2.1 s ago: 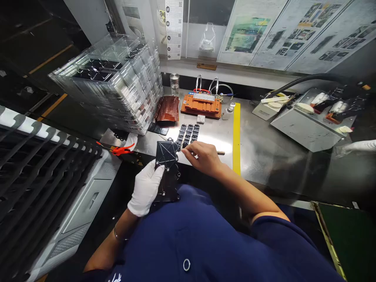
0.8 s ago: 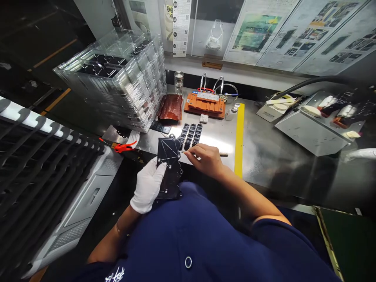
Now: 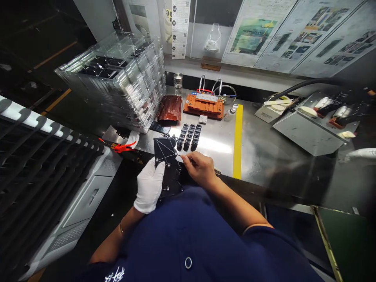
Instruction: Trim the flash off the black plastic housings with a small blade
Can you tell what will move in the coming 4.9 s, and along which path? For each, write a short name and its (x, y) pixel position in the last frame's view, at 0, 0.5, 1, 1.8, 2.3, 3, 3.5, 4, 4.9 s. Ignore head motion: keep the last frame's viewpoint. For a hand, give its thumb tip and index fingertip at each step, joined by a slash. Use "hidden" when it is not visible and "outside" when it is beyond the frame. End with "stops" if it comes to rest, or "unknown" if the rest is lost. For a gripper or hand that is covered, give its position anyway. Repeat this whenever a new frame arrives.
black plastic housing: (167, 168) (166, 172) (167, 170) (164, 169) (158, 177) (162, 155) (154, 149) (151, 149) hidden
small trimming knife: (199, 165) (204, 155) (207, 154) (203, 148) (207, 160) (195, 164) (190, 167) (185, 166) (175, 172)
left hand: (164, 162)/(164, 155) (170, 162)/(171, 159) (172, 162)/(173, 159) (167, 161)/(169, 156) (167, 169)/(172, 168) (167, 162)/(166, 155) (162, 150)/(158, 148) (164, 151)/(156, 146) unknown
right hand: (183, 156)/(184, 161) (184, 157)/(187, 160) (184, 158)/(192, 161) (195, 141)/(194, 146) (185, 161)/(187, 159) (182, 149)/(184, 151) (176, 159)/(175, 162) (173, 157)/(174, 162) (163, 170)/(160, 169)

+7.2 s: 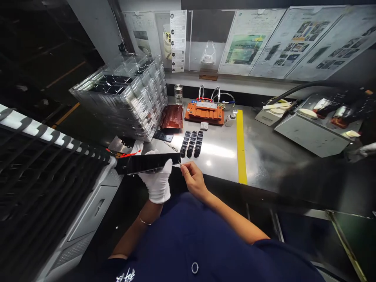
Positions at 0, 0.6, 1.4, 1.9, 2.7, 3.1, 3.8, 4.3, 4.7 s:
black plastic housing: (148, 163) (140, 155) (156, 160) (164, 158) (170, 179) (165, 188) (165, 192) (166, 193) (166, 197)
small trimming knife: (188, 170) (191, 171) (203, 165) (198, 177) (206, 150) (214, 153) (212, 155) (214, 159) (215, 160)
left hand: (171, 159)/(144, 152) (154, 155)/(143, 148) (160, 160)/(158, 154) (162, 153)/(164, 152) (172, 172)/(177, 166) (168, 180)/(175, 180) (169, 181)/(177, 187) (171, 184)/(177, 184) (171, 188)/(179, 188)
right hand: (181, 166)/(180, 171) (182, 171)/(182, 170) (188, 162)/(186, 162) (184, 185)/(182, 184) (193, 148)/(192, 149) (196, 164)/(196, 162) (198, 155)/(196, 158) (194, 161)/(203, 168) (195, 164)/(206, 171)

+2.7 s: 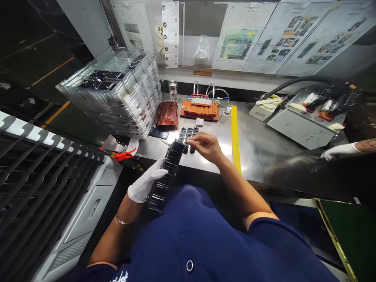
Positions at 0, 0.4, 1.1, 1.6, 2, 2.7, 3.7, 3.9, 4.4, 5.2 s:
black plastic housing: (166, 174) (161, 183) (162, 187) (163, 188) (162, 192) (159, 188) (165, 182) (166, 181) (165, 182) (164, 166)
small trimming knife: (201, 144) (209, 147) (207, 149) (209, 153) (210, 154) (210, 158) (199, 159) (196, 156) (195, 156) (202, 158)
left hand: (167, 167)/(172, 161) (164, 175)/(171, 175) (164, 176)/(173, 182) (167, 179)/(174, 179) (167, 183)/(175, 183) (161, 179)/(170, 180) (165, 174)/(174, 176) (171, 174)/(174, 172) (171, 176)/(174, 169) (169, 174)/(151, 154)
right hand: (188, 143)/(188, 144) (192, 158)/(191, 157) (193, 150)/(191, 152) (189, 156)/(198, 163) (190, 159)/(201, 165) (196, 158)/(198, 166) (190, 149)/(190, 156) (185, 147)/(188, 154) (182, 149)/(188, 158) (178, 168)/(187, 163)

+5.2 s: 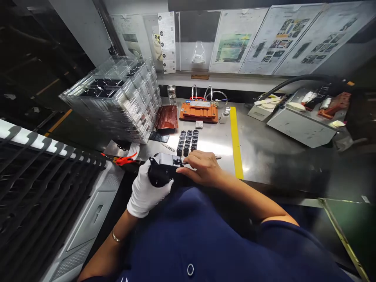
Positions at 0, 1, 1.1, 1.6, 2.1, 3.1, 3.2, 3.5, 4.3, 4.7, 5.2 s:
black plastic housing: (163, 170) (171, 175) (167, 172) (165, 171) (163, 181) (167, 189) (165, 187) (167, 188) (166, 181) stops
small trimming knife: (200, 161) (203, 161) (203, 163) (202, 162) (202, 165) (199, 164) (198, 168) (199, 172) (192, 161) (193, 162) (194, 165)
left hand: (169, 177)/(150, 158) (176, 189)/(164, 164) (173, 185)/(159, 163) (172, 180)/(154, 163) (165, 184)/(151, 171) (159, 190)/(158, 180) (156, 188)/(157, 180) (156, 186)/(161, 183) (165, 199)/(165, 173) (168, 198)/(168, 172) (171, 199)/(169, 172)
right hand: (177, 171)/(186, 166) (179, 180)/(194, 173) (179, 176)/(192, 171) (177, 175)/(191, 173) (185, 168)/(187, 173) (182, 166)/(187, 173) (184, 170)/(189, 177) (185, 187)/(204, 183) (176, 192)/(189, 177) (175, 191)/(187, 175) (177, 191)/(188, 174)

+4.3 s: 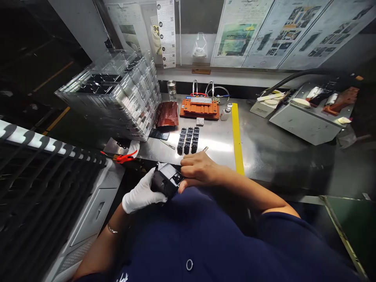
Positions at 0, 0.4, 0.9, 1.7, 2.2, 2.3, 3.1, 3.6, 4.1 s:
black plastic housing: (167, 180) (169, 180) (170, 180) (170, 179) (169, 178) (169, 178) (170, 179) (159, 158) (156, 161)
small trimming knife: (194, 161) (195, 162) (196, 165) (196, 162) (197, 162) (197, 162) (201, 164) (193, 164) (188, 170)
left hand: (166, 199)/(166, 172) (169, 198)/(169, 171) (172, 199)/(170, 172) (171, 197)/(171, 172) (172, 196)/(172, 170) (172, 196)/(172, 170) (169, 197)/(169, 172) (153, 161)/(151, 153) (154, 162)/(157, 152)
right hand: (177, 194)/(191, 177) (177, 192)/(189, 175) (178, 193)/(190, 174) (178, 192)/(190, 175) (177, 188)/(192, 173) (178, 188)/(191, 173) (191, 179)/(195, 175) (177, 160)/(181, 164) (177, 167)/(180, 175)

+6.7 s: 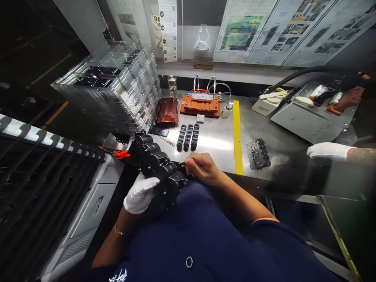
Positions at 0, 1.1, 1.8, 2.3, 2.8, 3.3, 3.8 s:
small trimming knife: (193, 164) (194, 166) (201, 148) (196, 156) (197, 168) (203, 168) (196, 172)
right hand: (185, 161)/(187, 171) (181, 181)/(192, 174) (188, 160)/(188, 143) (183, 160)/(182, 148) (186, 159)/(188, 164) (181, 169)/(189, 170) (179, 201)/(192, 182)

